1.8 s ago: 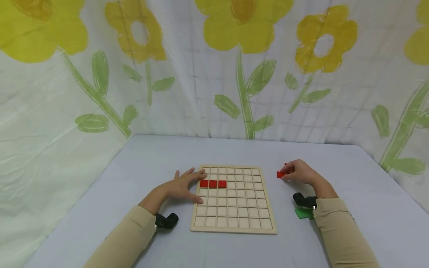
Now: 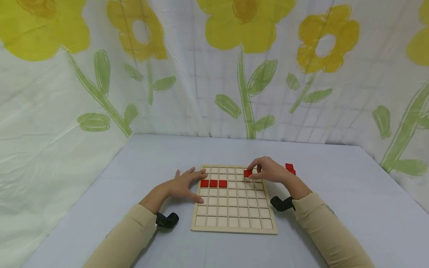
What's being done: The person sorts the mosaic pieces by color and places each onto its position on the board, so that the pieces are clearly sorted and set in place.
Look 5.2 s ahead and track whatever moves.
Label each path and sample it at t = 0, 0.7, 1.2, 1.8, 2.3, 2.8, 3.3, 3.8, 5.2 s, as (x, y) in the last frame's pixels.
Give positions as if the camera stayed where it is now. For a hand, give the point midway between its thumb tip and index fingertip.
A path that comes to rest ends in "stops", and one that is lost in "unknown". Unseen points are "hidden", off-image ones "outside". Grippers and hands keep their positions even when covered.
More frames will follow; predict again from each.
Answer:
red square mosaic tile: (247, 173) (238, 177) (234, 181) (232, 183) stops
right hand: (245, 175) (236, 179) (231, 182) (229, 184) (230, 185) (230, 185) (231, 185) (236, 179) (286, 162)

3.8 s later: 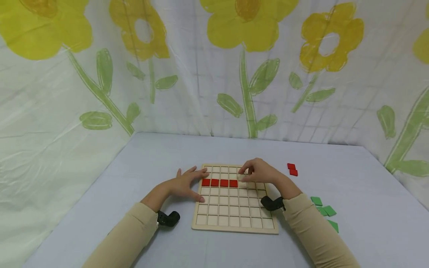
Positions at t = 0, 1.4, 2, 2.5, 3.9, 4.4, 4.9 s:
right hand: (237, 178) (288, 161) (293, 169) (293, 172) (292, 175) (292, 174) (290, 171)

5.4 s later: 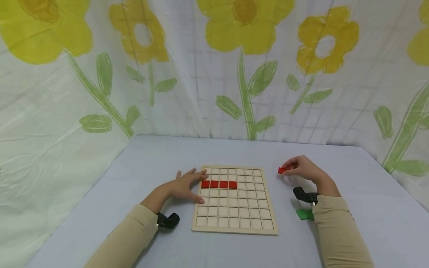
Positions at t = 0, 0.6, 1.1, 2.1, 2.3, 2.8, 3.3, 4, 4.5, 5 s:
red square mosaic tile: (282, 170) (271, 172) (261, 173) (245, 179) (244, 179) (242, 182) stops
right hand: (280, 172) (269, 174) (260, 175) (243, 180) (242, 181) (240, 183) stops

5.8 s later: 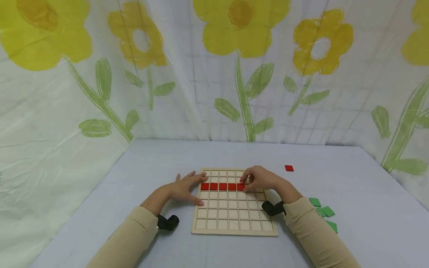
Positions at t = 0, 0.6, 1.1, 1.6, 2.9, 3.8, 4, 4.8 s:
red square mosaic tile: (289, 168) (289, 168) (289, 168) (289, 168) (289, 168) (288, 167) (286, 165) (271, 163)
right hand: (240, 187) (263, 169) (273, 166) (284, 165) (287, 169) (287, 169) (285, 167) (271, 165)

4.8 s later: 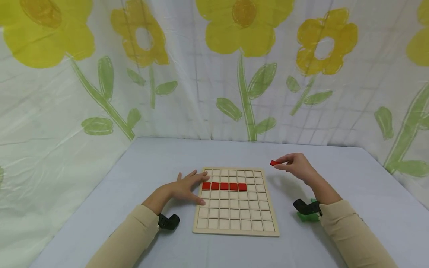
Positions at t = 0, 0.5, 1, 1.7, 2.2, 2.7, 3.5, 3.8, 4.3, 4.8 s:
red square mosaic tile: (273, 163) (263, 173) (257, 181) (249, 186) stops
right hand: (273, 165) (262, 175) (255, 184) (247, 187) (249, 186) (249, 187) (261, 187) (276, 192) (299, 198) (318, 211)

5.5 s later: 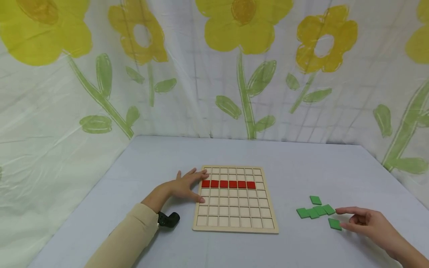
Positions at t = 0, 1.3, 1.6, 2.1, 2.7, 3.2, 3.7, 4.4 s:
green square mosaic tile: (335, 224) (336, 223) (334, 221) (325, 213) (308, 203) (287, 196) (265, 189) (243, 186)
right hand: (335, 218) (337, 225) (334, 223) (326, 215) (309, 205) (287, 199) (265, 191) (243, 187)

